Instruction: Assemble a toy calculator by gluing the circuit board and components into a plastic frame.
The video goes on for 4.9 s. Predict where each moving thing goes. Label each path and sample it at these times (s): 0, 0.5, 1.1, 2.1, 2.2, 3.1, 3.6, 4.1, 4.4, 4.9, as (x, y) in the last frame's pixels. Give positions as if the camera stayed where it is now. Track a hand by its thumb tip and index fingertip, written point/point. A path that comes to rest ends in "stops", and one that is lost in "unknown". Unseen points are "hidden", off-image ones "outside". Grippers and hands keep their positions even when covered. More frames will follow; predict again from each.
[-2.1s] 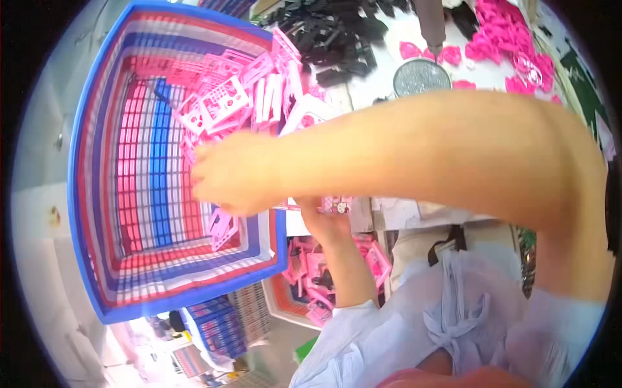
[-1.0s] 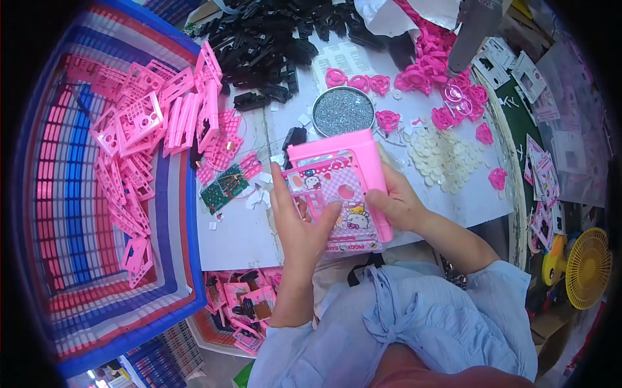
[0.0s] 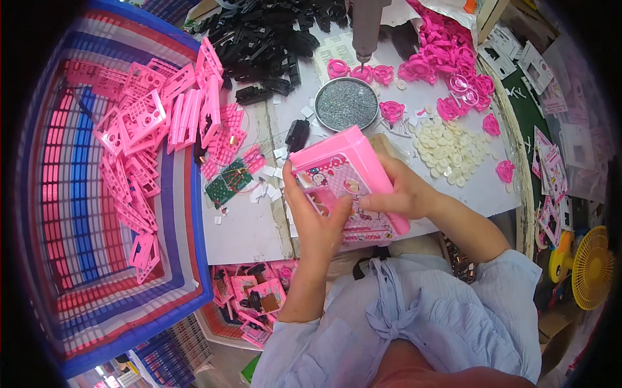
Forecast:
pink plastic calculator frame: (350, 184) (337, 172) (338, 156) (366, 180) (364, 179) (362, 183) (364, 184) (361, 181) stops
Hello Kitty printed face panel: (342, 198) (336, 187) (340, 168) hidden hidden hidden hidden hidden hidden hidden
left hand: (340, 194)/(284, 164) (264, 165)/(285, 166) (290, 184)/(313, 186) (354, 234)/(356, 223) (350, 234)/(349, 222) (360, 237)/(363, 222) (368, 233)/(371, 202) (379, 214)/(379, 206) (375, 217)/(374, 205) (370, 214)/(368, 197)
right hand: (359, 209)/(343, 160) (386, 230)/(361, 201) (385, 198)/(372, 190) (398, 189)/(393, 163) (398, 195)/(391, 169) (402, 200)/(391, 178) (416, 131)/(416, 126) (391, 183)/(388, 175) (389, 202)/(389, 194) (382, 185)/(381, 176)

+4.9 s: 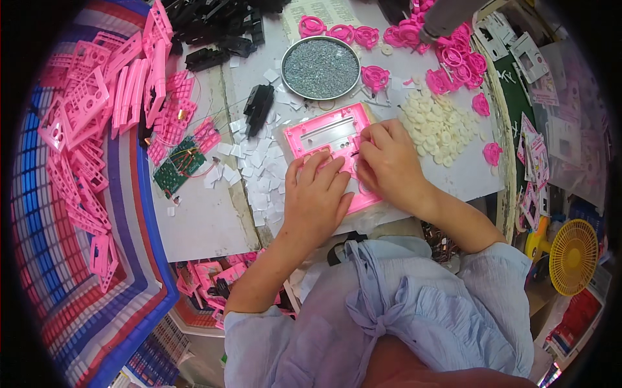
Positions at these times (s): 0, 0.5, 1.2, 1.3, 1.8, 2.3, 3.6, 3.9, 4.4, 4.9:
gray electric screwdriver: (449, 16) (448, 21) (446, 32) (475, 35) (515, 159) (449, 141) (505, 22) outside stops
green and brown wired circuit board: (180, 165) (180, 165) (180, 165) (180, 165) (180, 165) (180, 165) (168, 172) (161, 185) stops
pink button keypad: (206, 136) (206, 136) (206, 136) (206, 136) (206, 136) (206, 136) (206, 136) (204, 136) (266, 156) (326, 174)
left hand: (348, 195)/(345, 176) (335, 153)/(330, 136) (311, 73)/(304, 74) (314, 78)/(309, 79) (366, 184)/(367, 177) (357, 190)/(357, 175) (167, 172)/(147, 161) (210, 138)/(194, 143) (254, 159)/(252, 151) (288, 195)/(288, 186)
right hand: (362, 162)/(362, 151) (365, 161)/(363, 147) (419, 26)/outside (428, 54)/(399, 18) (444, 194)/(425, 149) (370, 170)/(371, 151) (455, 28)/(456, 10) (462, 56)/(507, 40) (380, 158)/(371, 130) (328, 167)/(328, 155)

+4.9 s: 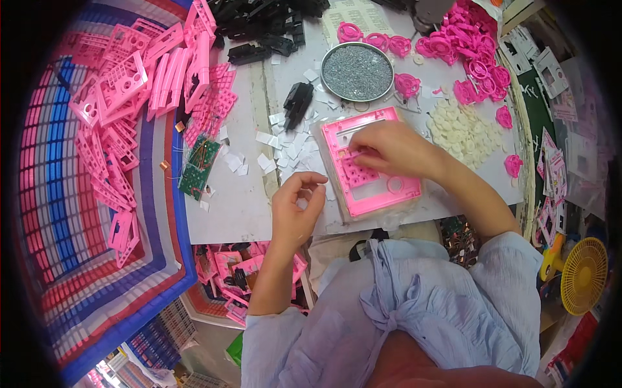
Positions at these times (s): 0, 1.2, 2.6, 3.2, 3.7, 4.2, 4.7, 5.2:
green and brown wired circuit board: (200, 164) (201, 154) (321, 164) (327, 158) (343, 179) (390, 235) (365, 162) (357, 159)
left hand: (320, 187)/(321, 179) (196, 165)/(174, 180) (314, 173)/(318, 150) (314, 168)/(315, 139) (333, 189)/(335, 168) (377, 240)/(383, 229) (365, 238)/(347, 193) (344, 213)/(334, 185)
right hand: (360, 164)/(361, 153) (367, 218)/(346, 163) (374, 125)/(358, 148) (351, 184)/(337, 153) (431, 157)/(420, 152) (450, 243)/(436, 191) (368, 158)/(352, 143) (358, 154)/(345, 134)

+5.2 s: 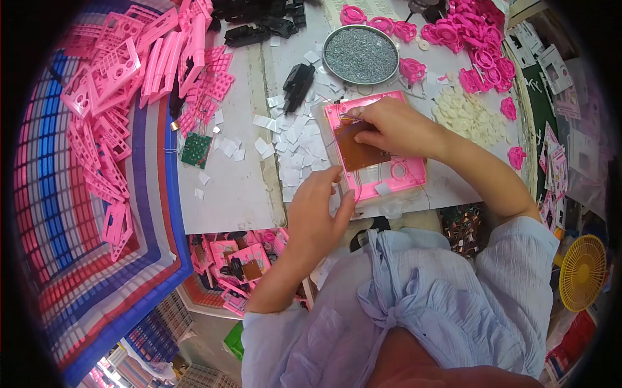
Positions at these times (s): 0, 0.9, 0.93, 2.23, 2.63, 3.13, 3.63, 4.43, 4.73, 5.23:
gray electric screwdriver: (424, 6) (424, 6) (424, 6) (527, 105) (516, 84) (455, 90) (432, 99) (490, 112) (496, 108) (453, 133)
left hand: (346, 201)/(337, 171) (352, 99)/(346, 94) (348, 68)/(339, 68) (385, 156)/(384, 147) (362, 68)/(355, 65) (350, 53)/(342, 56) (358, 156)/(354, 153) (367, 159)/(366, 155) (375, 142)/(373, 136) (346, 48)/(341, 50)
right hand: (362, 140)/(348, 119) (372, 179)/(360, 149) (371, 179)/(359, 149) (453, 128)/(442, 96) (446, 96)/(440, 73) (379, 112)/(386, 96) (364, 122)/(374, 111) (402, 146)/(394, 121) (416, 132)/(409, 109) (366, 164)/(370, 146)

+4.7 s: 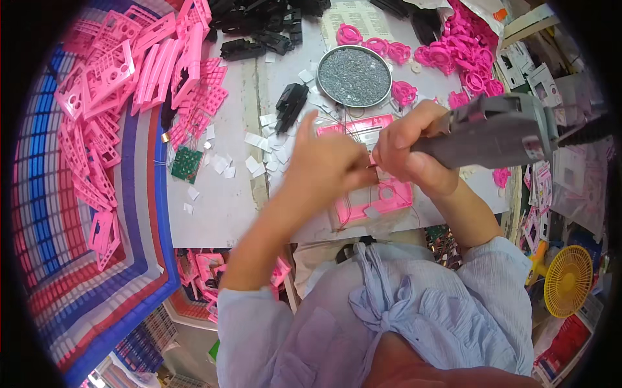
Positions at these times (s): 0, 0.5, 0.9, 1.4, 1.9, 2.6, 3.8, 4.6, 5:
gray electric screwdriver: (483, 134) (439, 157) (428, 188) (471, 161) (416, 110) (408, 71) hidden (387, 63) (387, 63)
left hand: (362, 165)/(360, 159) (336, 68)/(330, 69) (330, 122)/(325, 124) (348, 198)/(345, 193) (346, 204)/(344, 195) (372, 214)/(366, 204) (338, 199)/(336, 196) (343, 199)/(342, 194) (360, 201)/(358, 196)
right hand: (405, 163)/(399, 139) (355, 191)/(359, 173) (348, 202)/(354, 195) (369, 205)/(367, 178) (323, 155)/(331, 139) (332, 135)/(326, 101) (360, 190)/(359, 184) (361, 194)/(357, 185) (372, 203)/(369, 193)

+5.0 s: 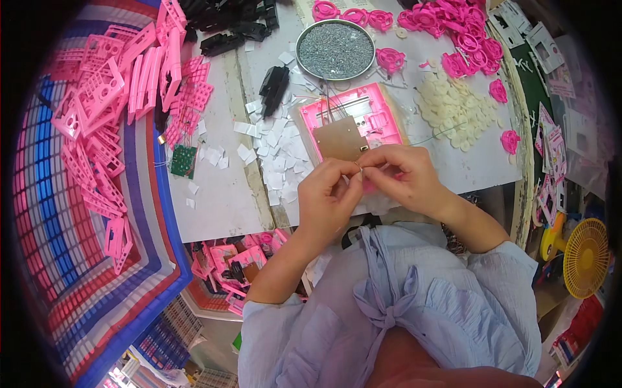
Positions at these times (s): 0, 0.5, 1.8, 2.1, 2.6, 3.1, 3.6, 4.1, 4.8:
left hand: (357, 176)/(354, 171) (345, 171)/(345, 157) (314, 194)/(314, 199) (310, 159)/(321, 165) (318, 165)/(329, 164) (344, 171)/(353, 168) (341, 175)/(335, 160) (384, 200)/(389, 177) (381, 202)/(397, 179)
right hand: (369, 177)/(365, 167) (361, 189)/(360, 181) (364, 190)/(352, 177) (360, 196)/(346, 176) (367, 194)/(353, 176) (365, 176)/(359, 152) (403, 183)/(410, 175) (400, 185)/(404, 176) (348, 109)/(356, 102)

